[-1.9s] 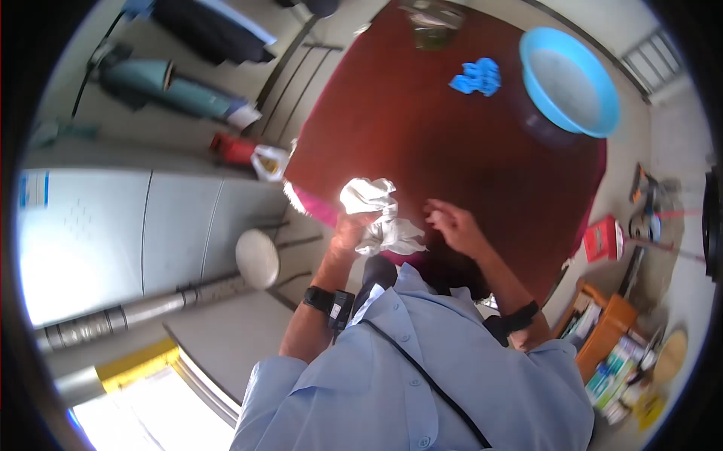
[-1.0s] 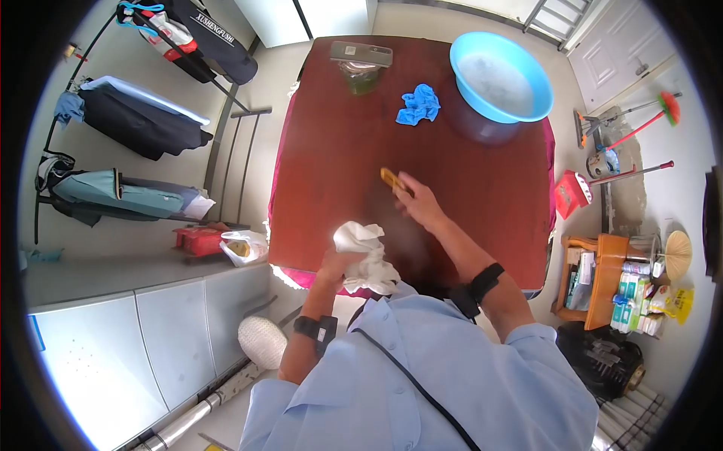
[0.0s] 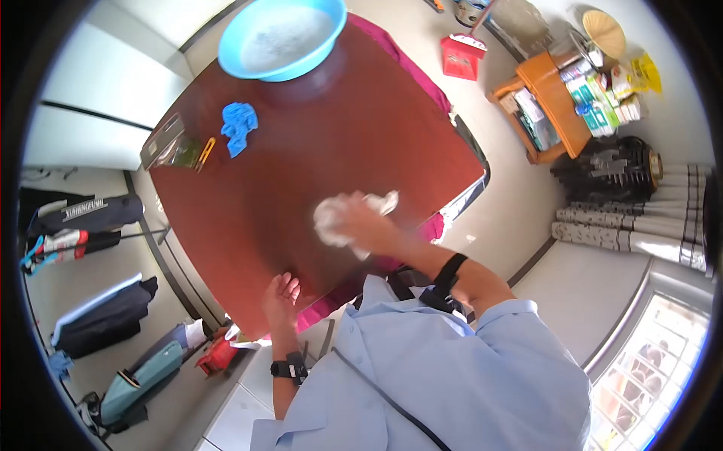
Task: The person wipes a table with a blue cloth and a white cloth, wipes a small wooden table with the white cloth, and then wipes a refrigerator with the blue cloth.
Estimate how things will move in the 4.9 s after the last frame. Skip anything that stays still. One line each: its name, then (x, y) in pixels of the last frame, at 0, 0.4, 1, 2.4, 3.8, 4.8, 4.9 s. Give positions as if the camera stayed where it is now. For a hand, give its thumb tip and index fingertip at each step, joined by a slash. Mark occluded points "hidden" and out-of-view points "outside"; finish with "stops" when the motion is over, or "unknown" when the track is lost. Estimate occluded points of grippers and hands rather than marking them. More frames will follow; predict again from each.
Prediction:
white cloth: (348, 219) (467, 148) (376, 178) (341, 181) (270, 179) (341, 327) (341, 339)
left hand: (274, 280)/(280, 276) (284, 274)/(288, 271) (290, 290)/(293, 288) (285, 307)/(290, 316) (286, 306)/(292, 315) (285, 312)/(299, 317) (283, 328)/(294, 326)
right hand: (350, 242)/(331, 228) (455, 152)/(457, 131) (371, 193)/(362, 184) (344, 205)/(321, 197) (274, 195)/(251, 189) (356, 336)/(346, 342) (346, 343)/(338, 351)

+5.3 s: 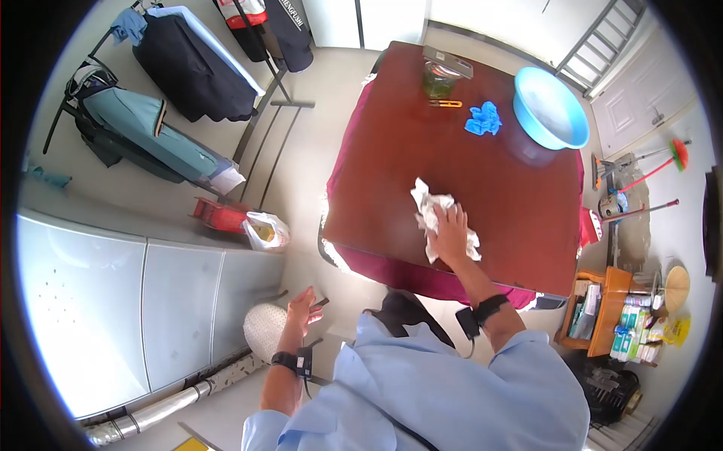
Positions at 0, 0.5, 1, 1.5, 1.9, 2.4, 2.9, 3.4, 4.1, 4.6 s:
white cloth: (441, 221) (397, 111) (386, 149) (346, 243) (348, 241) (360, 226) (421, 171) (390, 140) (394, 53) (435, 48)
left hand: (312, 288)/(310, 287) (306, 298)/(311, 304) (309, 304)/(313, 307) (293, 340)/(297, 342) (283, 310)/(284, 312) (302, 212)/(303, 215) (269, 202)/(269, 203) (263, 166)/(263, 171) (306, 73)/(305, 78) (334, 51)/(332, 56)
right hand: (432, 230)/(438, 204) (393, 114)/(393, 96) (389, 163)/(382, 142) (351, 259)/(337, 238) (352, 254)/(338, 231) (350, 243)/(342, 213) (417, 171)/(437, 163) (380, 142)/(400, 132) (382, 54)/(395, 45) (428, 49)/(443, 43)

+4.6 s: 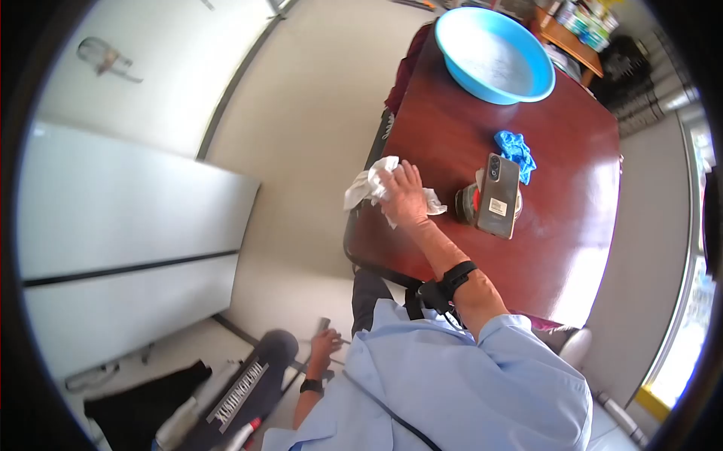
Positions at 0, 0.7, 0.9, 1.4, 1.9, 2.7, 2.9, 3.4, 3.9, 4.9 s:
white cloth: (386, 187) (406, 150) (401, 203) (505, 275) (530, 274) (571, 235) (558, 233) (428, 251) (419, 165) (414, 81)
dark smartphone: (498, 196) (498, 196) (498, 196) (503, 196) (499, 184) (392, 190) (341, 227) (282, 247) (260, 234) (283, 105)
left hand: (334, 331)/(336, 331) (261, 249)/(263, 250) (302, 201)/(304, 195) (519, 227)/(506, 170) (516, 232)/(501, 171) (414, 206)/(393, 186) (347, 231)/(347, 233) (274, 250)/(284, 252) (250, 237)/(259, 233) (268, 97)/(284, 101)
right hand: (380, 198)/(382, 170) (398, 163)/(405, 137) (393, 221)/(396, 192) (500, 290)/(511, 268) (525, 285)/(539, 268) (569, 240)/(583, 230) (553, 240)/(568, 227) (420, 266)/(431, 244) (414, 168)/(428, 150) (402, 81)/(419, 66)

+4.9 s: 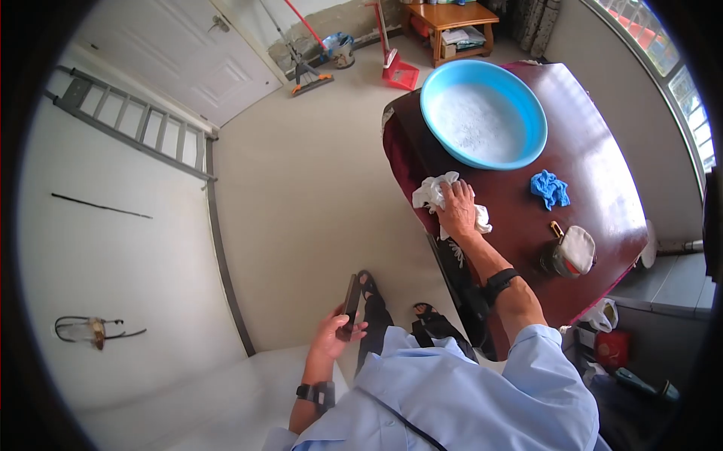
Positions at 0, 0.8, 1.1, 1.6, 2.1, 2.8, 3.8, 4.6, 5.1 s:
white cloth: (447, 200) (396, 115) (401, 117) (457, 229) (520, 328) (498, 275) (506, 333) (510, 335) (522, 327)
dark smartphone: (350, 306) (282, 268) (288, 250) (327, 269) (381, 297) (365, 308) (465, 266) (487, 263) (496, 262)
left hand: (344, 318)/(351, 304) (272, 272)/(284, 270) (278, 257)/(290, 253) (316, 272)/(327, 268) (367, 304)/(381, 294) (350, 314)/(365, 303) (453, 258)/(469, 270) (474, 265)/(470, 276) (458, 283)/(464, 281)
right hand: (436, 206)/(441, 182) (390, 116)/(393, 98) (392, 119)/(394, 102) (449, 247)/(456, 224) (520, 341)/(531, 328) (495, 276)/(510, 261) (497, 344)/(519, 331) (500, 343)/(522, 329) (514, 335)/(534, 320)

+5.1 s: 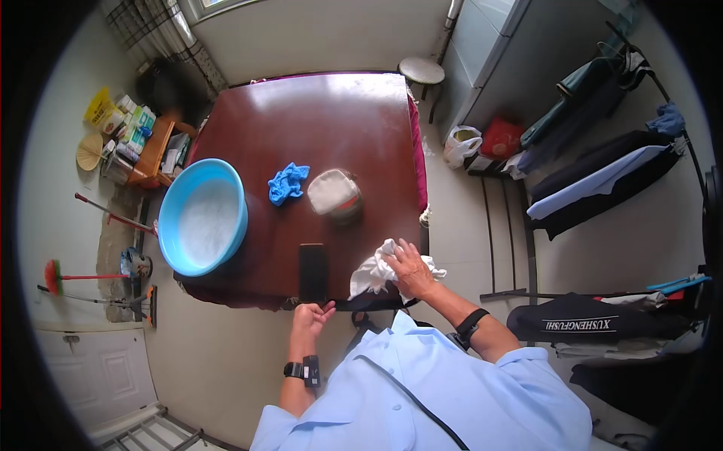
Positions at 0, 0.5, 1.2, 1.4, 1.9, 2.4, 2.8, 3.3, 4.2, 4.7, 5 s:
white cloth: (387, 269) (381, 221) (385, 153) (381, 143) (377, 100) (371, 89) (335, 83) (399, 99) (364, 155) (337, 112) (329, 112)
left hand: (319, 312)/(319, 307) (363, 296)/(361, 306) (399, 279)/(368, 306) (396, 285)/(366, 310) (400, 294)/(369, 319) (402, 297)/(367, 321) (403, 282)/(382, 311) (409, 240)/(411, 271) stops
right hand: (394, 278)/(384, 256) (393, 225)/(380, 203) (399, 150)/(388, 133) (395, 139)/(384, 122) (381, 98)/(372, 83) (375, 85)/(367, 71) (342, 77)/(332, 67) (413, 86)/(398, 79) (367, 143)/(351, 148) (319, 85)/(310, 81) (331, 101)/(313, 94)

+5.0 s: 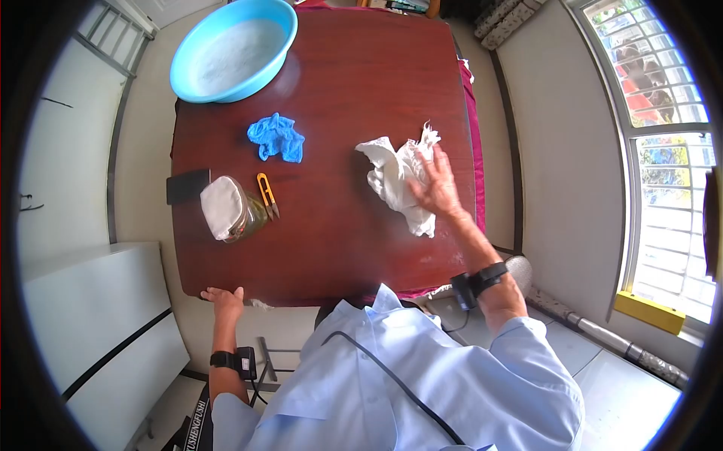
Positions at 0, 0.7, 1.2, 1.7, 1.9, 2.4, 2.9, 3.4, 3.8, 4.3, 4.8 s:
white cloth: (404, 177) (446, 183) (416, 199) (438, 203) (432, 207) (415, 171) (412, 40) (419, 25) (501, 50) (494, 32) outside
left hand: (240, 289)/(208, 290) (236, 290)/(207, 290) (434, 267)/(384, 255) (444, 268)/(395, 255) (441, 269)/(390, 256) (447, 264)/(391, 258) (443, 259)/(393, 262) (447, 73)/(422, 71) (451, 68)/(419, 68) (444, 83)/(412, 86) (423, 46)/(404, 57)
right hand: (408, 181)/(418, 152) (448, 199)/(453, 176) (441, 228)/(434, 198) (469, 225)/(456, 201) (467, 227)/(450, 208) (448, 166)/(426, 157) (433, 43)/(422, 28) (439, 22)/(428, 10) (501, 41)/(496, 38) (493, 19)/(490, 19) outside

